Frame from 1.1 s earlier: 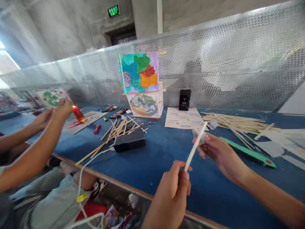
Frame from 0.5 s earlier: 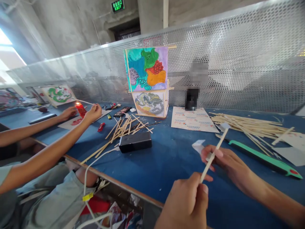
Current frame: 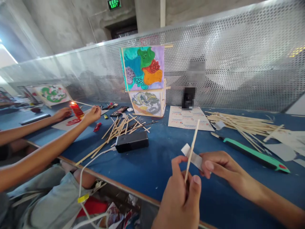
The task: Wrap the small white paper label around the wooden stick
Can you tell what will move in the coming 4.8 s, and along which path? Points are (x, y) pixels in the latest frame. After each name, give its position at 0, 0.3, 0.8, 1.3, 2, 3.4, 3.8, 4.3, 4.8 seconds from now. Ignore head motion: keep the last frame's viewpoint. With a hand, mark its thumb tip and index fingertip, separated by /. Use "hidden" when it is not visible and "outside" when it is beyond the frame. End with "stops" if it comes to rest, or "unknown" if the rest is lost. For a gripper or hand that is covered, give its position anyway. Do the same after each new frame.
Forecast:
wooden stick: (202, 148) (200, 146) (202, 148) (201, 145) (181, 160) (164, 148) (209, 167) (197, 164) (203, 175)
small white paper label: (192, 156) (198, 165) (201, 161) (202, 159) (225, 126) (219, 152) (221, 135) (204, 146) (214, 141)
right hand: (204, 161)/(211, 181) (208, 168)/(217, 188) (200, 160)/(204, 175) (202, 158)/(212, 177) (227, 121)/(232, 133) (218, 153)/(218, 168) (227, 133)/(227, 150) (207, 150)/(210, 165) (214, 144)/(219, 158)

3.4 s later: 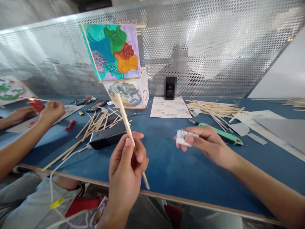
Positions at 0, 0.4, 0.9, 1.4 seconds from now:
wooden stick: (132, 141) (177, 153) (168, 152) (173, 161)
small white paper label: (185, 138) (189, 122) (175, 134) (183, 128)
left hand: (136, 137)/(144, 137) (180, 167)/(182, 181) (171, 154)/(167, 167) (174, 161)/(172, 179)
right hand: (184, 139)/(185, 152) (193, 119)/(194, 135) (177, 138)/(180, 150) (182, 131)/(187, 144)

